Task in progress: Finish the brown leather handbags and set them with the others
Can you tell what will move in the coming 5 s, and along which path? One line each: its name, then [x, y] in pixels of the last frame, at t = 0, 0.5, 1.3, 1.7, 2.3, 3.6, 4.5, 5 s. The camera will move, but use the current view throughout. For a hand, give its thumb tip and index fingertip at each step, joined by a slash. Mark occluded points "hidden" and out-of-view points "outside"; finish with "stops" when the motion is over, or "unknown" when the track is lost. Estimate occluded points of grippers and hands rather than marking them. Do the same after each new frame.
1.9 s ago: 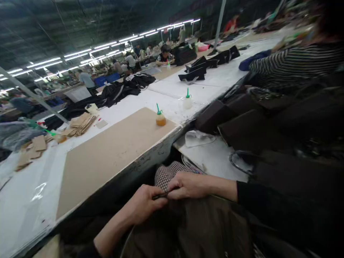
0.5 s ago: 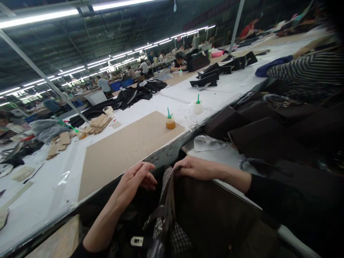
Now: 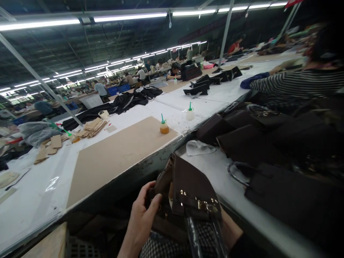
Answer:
brown leather handbag: [185, 201] [160, 212] [160, 212] [164, 211] [157, 206] [159, 216] [162, 218] [163, 214]
left hand: [161, 199]/[157, 184] [150, 209]/[150, 205] [145, 204]/[148, 198] [150, 209]/[152, 209] [142, 196]/[145, 203] [144, 204]/[145, 215] [146, 204]/[148, 212] [154, 195]/[154, 189]

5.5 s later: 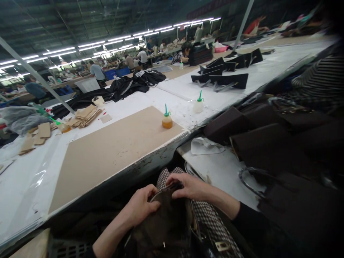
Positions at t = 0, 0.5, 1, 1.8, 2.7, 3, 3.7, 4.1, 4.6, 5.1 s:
brown leather handbag: [164, 226] [163, 225] [162, 228] [163, 226] [160, 228] [163, 225] [166, 235] [181, 257] [175, 248] [188, 254]
left hand: [158, 205]/[160, 200] [157, 205]/[167, 194] [157, 207]/[166, 195] [157, 207]/[166, 194] [158, 205]/[164, 195] [172, 195]/[169, 192] [172, 202]/[180, 193] [153, 234]/[164, 227] [166, 219]/[164, 218] [167, 226]/[162, 225]
right hand: [174, 198]/[167, 187] [171, 192]/[167, 188] [170, 195]/[168, 193] [172, 191]/[175, 192] [169, 191]/[166, 192] [171, 190]/[169, 189] [196, 232]/[195, 193] [215, 248]/[194, 208] [205, 256]/[194, 220] [215, 253]/[209, 234]

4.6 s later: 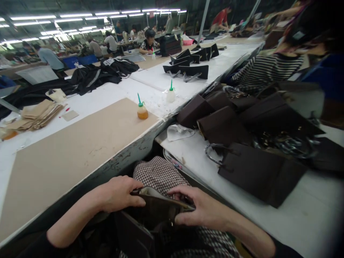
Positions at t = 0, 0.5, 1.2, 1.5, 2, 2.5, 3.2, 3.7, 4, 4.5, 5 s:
brown leather handbag: [153, 226] [164, 226] [165, 220] [164, 220] [163, 222] [164, 225] [165, 232] [164, 229] [167, 228] [167, 226] [166, 225]
left hand: [144, 203]/[143, 202] [145, 209]/[141, 210] [147, 209]/[145, 209] [145, 210]/[145, 210] [145, 211]/[145, 211] [146, 210]/[155, 203] [151, 212]/[154, 204] [149, 204]/[147, 199] [151, 202]/[150, 199] [155, 202]/[153, 199] [156, 202]/[154, 203]
right hand: [179, 222]/[170, 196] [185, 217]/[182, 203] [186, 203]/[182, 188] [184, 201]/[178, 196] [183, 197]/[185, 201] [180, 199]/[174, 185] [179, 199]/[170, 199] [179, 199]/[169, 195] [180, 200]/[170, 197] [170, 204]/[173, 206] [168, 199]/[175, 205]

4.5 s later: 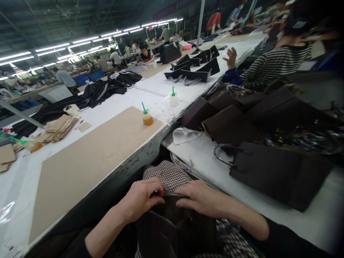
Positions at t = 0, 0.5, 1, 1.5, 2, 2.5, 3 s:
brown leather handbag: [176, 226] [175, 225] [176, 226] [175, 228] [173, 229] [176, 229] [183, 242]
left hand: [164, 203]/[161, 200] [164, 202]/[163, 203] [162, 195]/[161, 196] [165, 199]/[165, 203] [162, 202]/[156, 211] [161, 201]/[160, 206] [166, 208]/[165, 210]
right hand: [179, 205]/[182, 207] [176, 200]/[183, 206] [177, 201]/[179, 208] [177, 204]/[178, 209] [181, 204]/[192, 210] [191, 204]/[187, 208] [179, 216]/[185, 219]

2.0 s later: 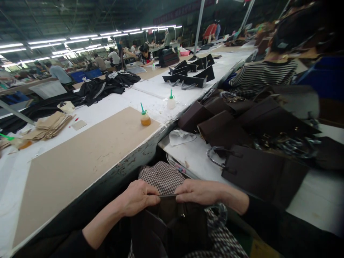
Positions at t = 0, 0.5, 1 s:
brown leather handbag: [169, 226] [172, 226] [179, 238]
left hand: [159, 200]/[153, 208] [158, 199]/[157, 204] [163, 206]/[162, 207]
right hand: [177, 202]/[188, 207] [187, 201]/[182, 206] [176, 213]/[181, 216]

